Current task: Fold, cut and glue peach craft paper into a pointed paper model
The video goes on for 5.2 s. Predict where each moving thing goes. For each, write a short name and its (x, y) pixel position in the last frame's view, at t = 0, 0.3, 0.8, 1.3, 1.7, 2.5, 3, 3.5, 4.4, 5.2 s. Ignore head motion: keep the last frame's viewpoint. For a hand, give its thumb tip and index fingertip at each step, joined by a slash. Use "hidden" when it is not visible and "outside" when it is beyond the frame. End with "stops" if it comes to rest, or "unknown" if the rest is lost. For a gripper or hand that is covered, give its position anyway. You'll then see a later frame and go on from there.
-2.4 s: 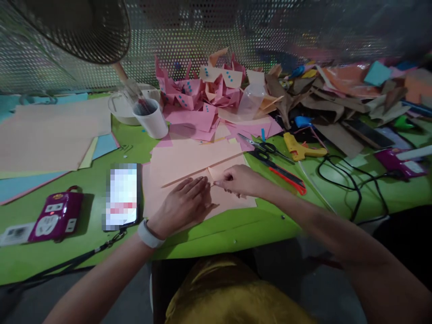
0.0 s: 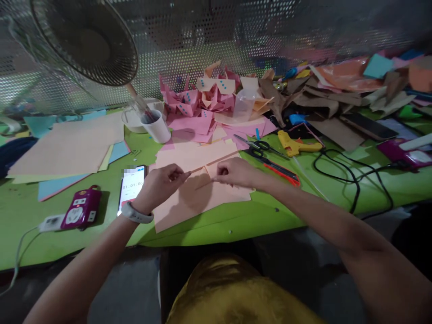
left hand: (190, 175)/(184, 181) (188, 174)/(192, 171) (188, 191)/(195, 177) (194, 190)/(200, 182) (197, 183)/(204, 177) (209, 190)/(212, 177) (208, 190)/(214, 178) (210, 191)/(213, 180) (211, 193)/(212, 174) (217, 193)/(212, 173)
right hand: (213, 181)/(220, 181) (221, 177)/(215, 178) (220, 176)/(210, 177) (218, 176)/(212, 176) (217, 176)/(210, 175) (215, 174)/(214, 171) (213, 167)/(215, 170) stops

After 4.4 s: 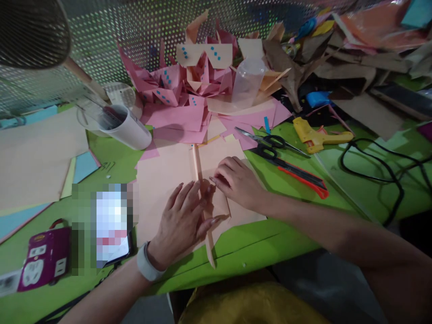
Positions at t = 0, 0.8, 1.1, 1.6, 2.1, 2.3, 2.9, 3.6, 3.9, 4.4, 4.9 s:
folded peach paper model: (209, 193) (211, 194) (211, 193) (211, 194) (211, 195) (209, 194) (212, 197) (208, 191) (207, 192) (212, 202) (210, 203)
left hand: (215, 217)/(213, 192) (222, 218)/(213, 189) (222, 217)/(214, 190) (223, 217)/(216, 192) (223, 217)/(216, 195) (222, 217)/(216, 194) (215, 203)/(215, 183) (205, 187)/(197, 154) (199, 188)/(196, 154) (208, 216)/(212, 196) (210, 219)/(211, 200)
right hand: (214, 177)/(215, 180) (214, 176)/(215, 178) (216, 175)/(213, 177) (216, 182)/(225, 183) (218, 185)/(229, 186) (221, 184)/(231, 184) (216, 186)/(232, 185) (217, 185)/(232, 185) (216, 185)/(232, 186) (216, 201)/(228, 189) (219, 203)/(220, 192)

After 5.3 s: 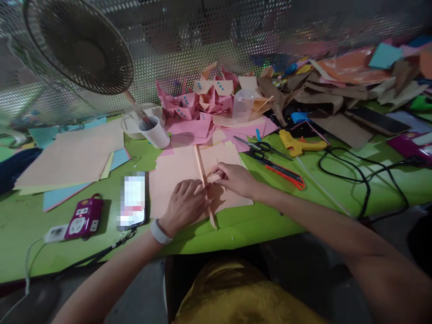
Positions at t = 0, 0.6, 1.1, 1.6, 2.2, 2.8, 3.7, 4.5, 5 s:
left hand: (210, 199)/(209, 188) (207, 196)/(206, 195) (206, 193)/(208, 191) (206, 194)/(207, 193) (217, 198)/(208, 190) (219, 199)/(210, 185) (220, 200)/(210, 189) (219, 200)/(211, 185) (214, 183)/(210, 174)
right hand: (216, 181)/(213, 175) (216, 181)/(216, 181) (220, 183)/(216, 184) (221, 185)/(217, 185) (221, 186)/(215, 184) (223, 192)/(219, 186) (215, 181)/(230, 194) (222, 182)/(235, 191) (217, 182)/(230, 191)

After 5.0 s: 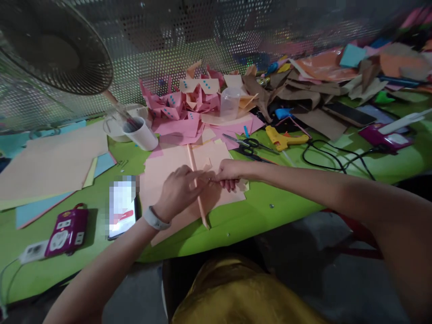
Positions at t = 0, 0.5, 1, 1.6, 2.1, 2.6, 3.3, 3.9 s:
folded peach paper model: (202, 181) (203, 182) (203, 182) (202, 179) (199, 184) (199, 186) (204, 187) (191, 165)
left hand: (206, 181)/(202, 173) (205, 178)/(191, 149) (198, 178)/(193, 146) (196, 179)/(190, 183) (190, 182)/(192, 185) (193, 191)/(198, 179) (192, 192)/(200, 182) (182, 173)/(193, 177)
right hand: (209, 181)/(222, 188) (210, 180)/(223, 188) (208, 182)/(222, 189) (208, 160)/(218, 169) (205, 179)/(199, 165) (205, 192)/(199, 178) (215, 184)/(209, 180) (209, 167)/(207, 169)

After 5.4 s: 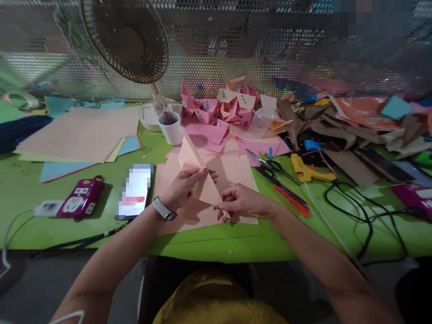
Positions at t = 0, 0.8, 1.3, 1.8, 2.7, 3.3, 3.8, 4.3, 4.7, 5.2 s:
left hand: (209, 169)/(213, 172) (209, 172)/(214, 175) (212, 176)/(216, 179) (211, 175)/(216, 178) (213, 177)/(214, 178) (214, 179)/(217, 177) (217, 181)/(221, 179) stops
right hand: (215, 208)/(219, 212) (216, 202)/(211, 200) (218, 202)/(209, 198) (216, 198)/(214, 195) (220, 181)/(222, 189) (220, 182)/(226, 192) (220, 185)/(225, 193) stops

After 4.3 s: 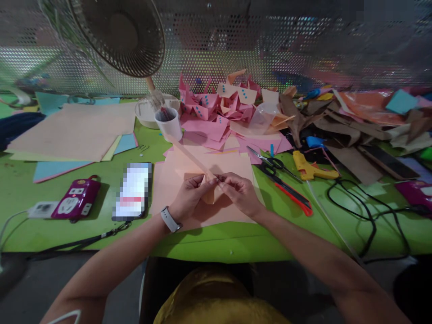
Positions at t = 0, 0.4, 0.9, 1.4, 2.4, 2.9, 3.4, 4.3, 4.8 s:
left hand: (217, 180)/(220, 179) (218, 180)/(220, 179) (218, 180)/(221, 178) (215, 178)/(219, 178) (212, 175)/(213, 176) (213, 175)/(212, 177) (212, 173)/(210, 173) (214, 175)/(213, 180) (212, 178)/(212, 177)
right hand: (219, 184)/(225, 193) (219, 185)/(224, 194) (218, 185)/(225, 194) (217, 185)/(221, 193) (215, 184)/(215, 192) (213, 188)/(213, 197) (209, 194)/(211, 198) (214, 188)/(216, 193) (219, 186)/(222, 182)

